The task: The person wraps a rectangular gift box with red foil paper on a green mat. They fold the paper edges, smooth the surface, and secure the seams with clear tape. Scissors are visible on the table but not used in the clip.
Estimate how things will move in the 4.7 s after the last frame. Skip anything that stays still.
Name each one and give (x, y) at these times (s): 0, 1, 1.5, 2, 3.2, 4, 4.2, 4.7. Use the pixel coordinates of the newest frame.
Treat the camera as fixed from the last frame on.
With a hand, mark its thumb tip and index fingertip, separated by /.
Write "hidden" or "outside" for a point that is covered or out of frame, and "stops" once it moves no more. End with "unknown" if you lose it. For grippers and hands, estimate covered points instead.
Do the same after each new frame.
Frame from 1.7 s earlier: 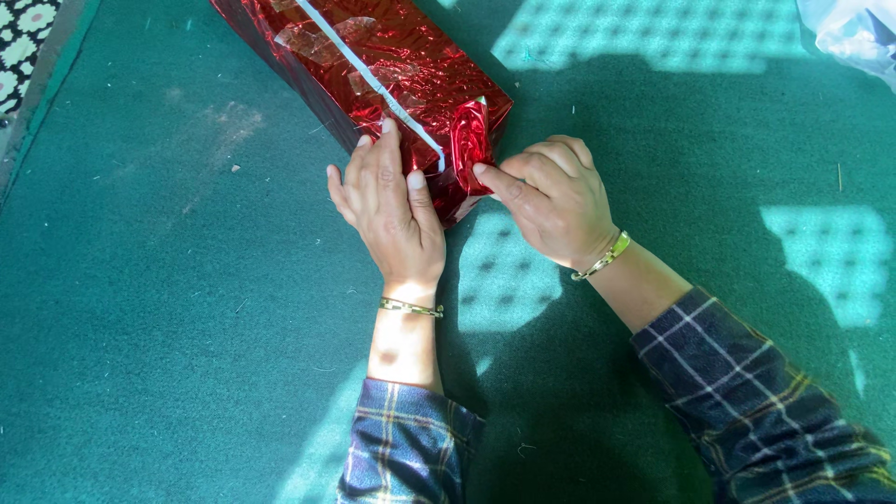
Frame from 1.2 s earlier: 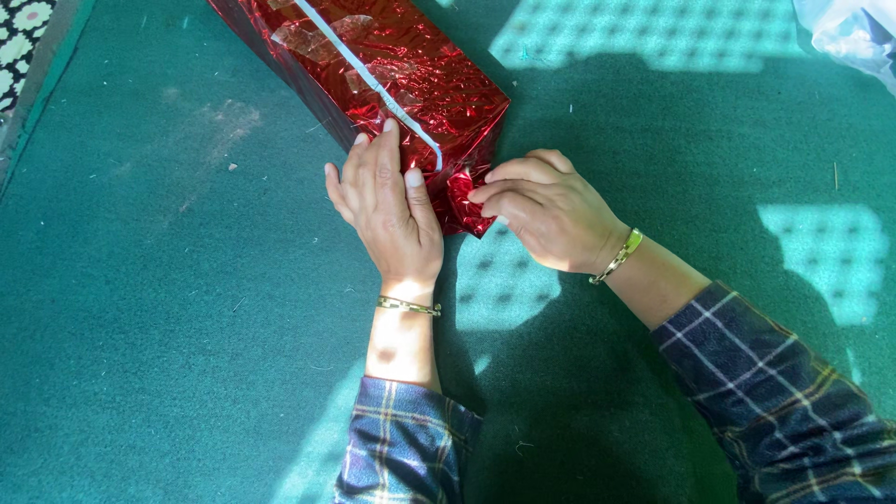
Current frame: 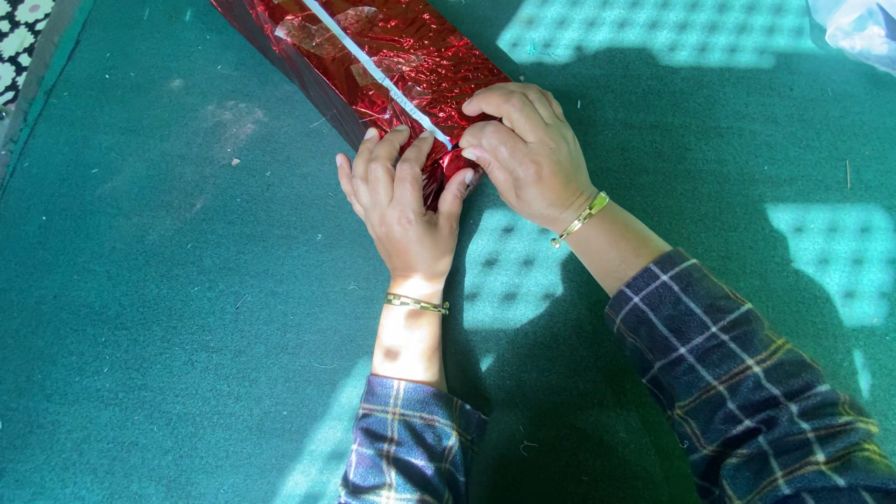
gift box wrapped in red foil: (375, 67) (379, 67) (397, 68) (395, 69) (457, 77) (635, 115) (680, 118) (876, 157)
left hand: (475, 174)/(431, 137) (445, 164)/(432, 141) (460, 177)/(423, 142) (436, 171)/(419, 143) (479, 182)/(460, 147) (620, 251)/(622, 224) (652, 256)/(670, 232) (817, 293)/(837, 269)
right hand: (463, 152)/(469, 142) (462, 168)/(475, 64) (454, 169)/(475, 75) (465, 157)/(477, 81) (490, 176)/(522, 112) (643, 249)/(691, 195) (684, 257)/(736, 205) (852, 300)/outside

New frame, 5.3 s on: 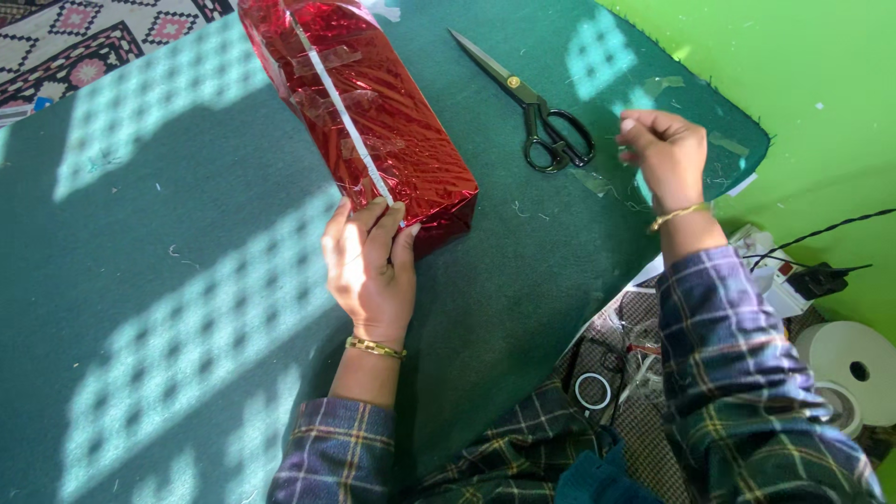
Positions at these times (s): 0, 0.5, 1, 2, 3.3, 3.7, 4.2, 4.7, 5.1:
gift box wrapped in red foil: (367, 123) (371, 108) (373, 104) (372, 114) stops
strip of clear tape: (664, 84) (658, 83) (640, 86) (454, 201) (427, 174) (428, 170) (434, 166) (459, 149) (431, 137)
left hand: (414, 225)/(401, 209) (423, 215)/(408, 196) (423, 215)/(411, 192) stops
right hand: (628, 122)/(625, 116) (673, 83)/(671, 97) (658, 66)/(664, 75) (462, 218)/(463, 216) (437, 192)/(436, 182) (442, 228)/(433, 176) (443, 251)/(438, 171) (470, 181)/(471, 151) (438, 170)/(433, 146)

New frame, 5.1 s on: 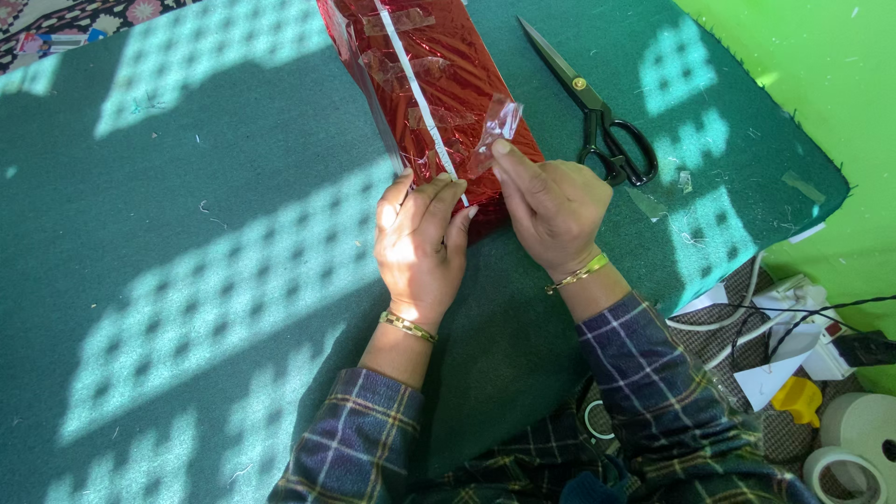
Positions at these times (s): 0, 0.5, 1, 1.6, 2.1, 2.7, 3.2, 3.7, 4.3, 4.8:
strip of clear tape: (497, 133) (493, 180) (488, 209) (483, 198) (482, 194) (481, 179) stops
left hand: (470, 210)/(462, 183) (464, 216)/(471, 178) (465, 216)/(468, 180) (461, 214)/(465, 179) (460, 210)/(465, 177) (485, 216)/(461, 171) (477, 196)/(464, 168) (477, 193)/(461, 161) (480, 192)/(462, 160) (459, 163)/(444, 137)
right hand: (496, 168)/(500, 143) (500, 212)/(493, 189) (517, 278)/(506, 259) (486, 224)/(506, 233) (485, 217)/(504, 230) (482, 204)/(504, 222) (486, 203)/(500, 220) (489, 208)/(501, 226) (504, 209)/(521, 229) (570, 214)/(576, 233)

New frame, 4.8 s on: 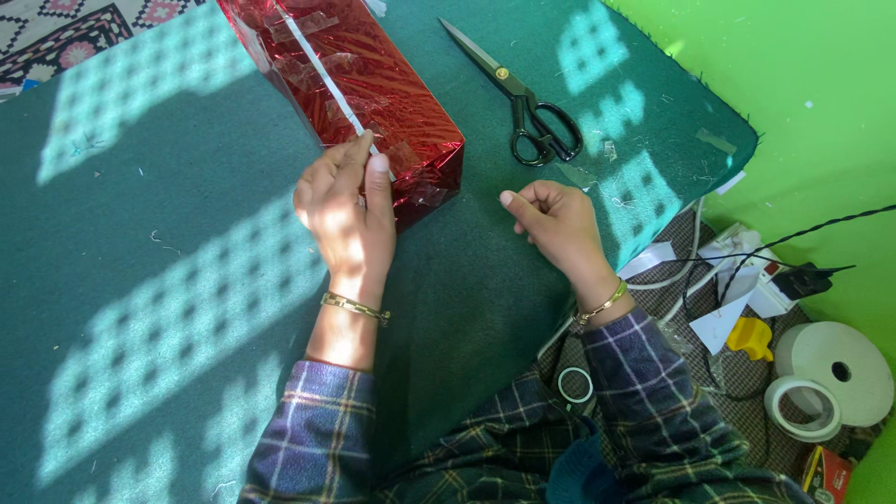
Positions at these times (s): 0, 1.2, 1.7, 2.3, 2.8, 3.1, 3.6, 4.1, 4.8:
gift box wrapped in red foil: (350, 90) (359, 106) stops
strip of clear tape: (715, 141) (715, 141) (732, 150) (609, 162) (449, 239) (421, 252) (418, 226) (374, 192) (395, 201)
left hand: (384, 158)/(367, 135) (539, 197)/(546, 186) (525, 199)/(531, 188) (491, 201)/(492, 186) (433, 225)/(434, 214) (405, 242)/(405, 232) (407, 221)/(400, 207) (347, 191)/(345, 179) (392, 228)/(395, 182)
right hand: (504, 197)/(513, 215) (709, 167)/(725, 151) (728, 151)/(727, 151) (618, 164)/(607, 166) (468, 232)/(459, 229) (449, 248)/(432, 246) (440, 241)/(444, 231) (409, 205)/(411, 202) (412, 215)/(413, 214)

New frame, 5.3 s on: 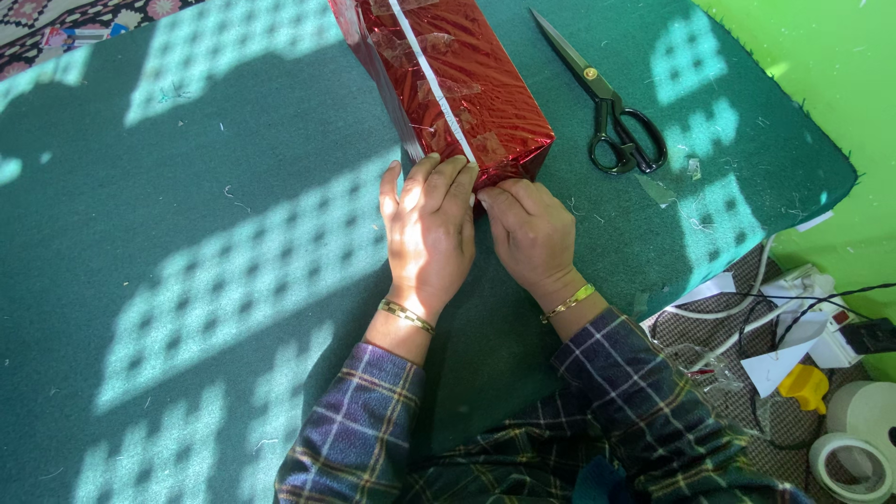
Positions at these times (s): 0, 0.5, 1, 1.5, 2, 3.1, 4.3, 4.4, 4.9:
gift box wrapped in red foil: (448, 81) (443, 81) (443, 85) (451, 94) (446, 95) (331, 136) (161, 272) (135, 287) (144, 282)
left hand: (467, 201)/(472, 164) (475, 186)/(467, 164) (477, 187)/(470, 165) (419, 165)/(412, 150) (447, 200)/(432, 174) (358, 234)/(338, 194) (303, 331)/(220, 312) (229, 345)/(137, 325) (163, 334)/(98, 302)
right hand: (484, 200)/(483, 192) (489, 209)/(482, 195) (517, 204)/(514, 193) (536, 170)/(553, 136) (552, 145)/(547, 138) (454, 170)/(443, 145) (345, 176)/(342, 147) (376, 195)/(378, 168) (330, 328)/(323, 299)

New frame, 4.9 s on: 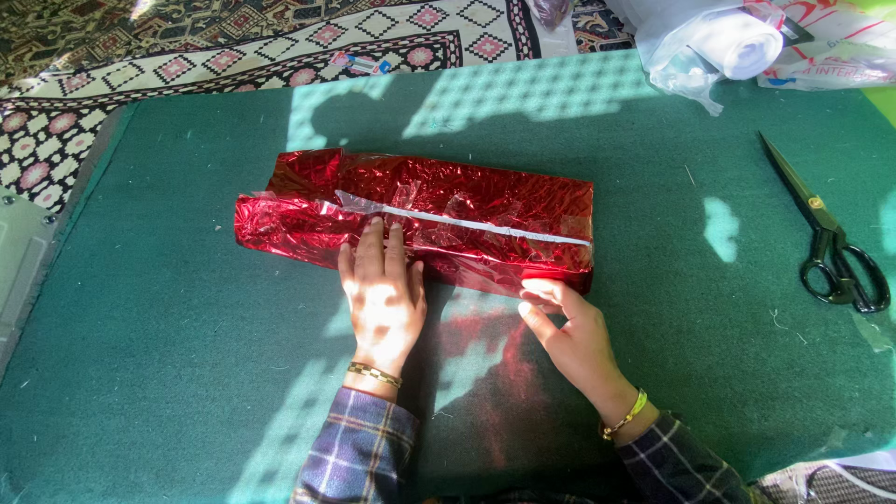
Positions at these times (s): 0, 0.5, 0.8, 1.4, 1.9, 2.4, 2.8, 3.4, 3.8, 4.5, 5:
gift box wrapped in red foil: (431, 221) (431, 226) (443, 232) (443, 235) (448, 217) (440, 215) (433, 188) (418, 184) (418, 183) (416, 202) (417, 203)
left hand: (418, 264)/(394, 225) (490, 287)/(462, 247) (569, 350)/(536, 280) (373, 248)/(366, 217) (399, 289)/(399, 268) (379, 199)/(393, 182) (405, 233)/(403, 204) (430, 268)/(387, 223) (455, 328)/(420, 284) (420, 372)/(421, 340) (431, 375)/(429, 349)
right hand: (526, 309)/(527, 285) (526, 215)/(545, 186) (517, 201)/(528, 178) (489, 268)/(508, 223) (486, 242)/(500, 216) (475, 255)/(487, 219) (493, 173)/(469, 164) (532, 209)/(520, 194) (495, 340)/(536, 264) (527, 326)/(509, 295) (535, 337)/(527, 298)

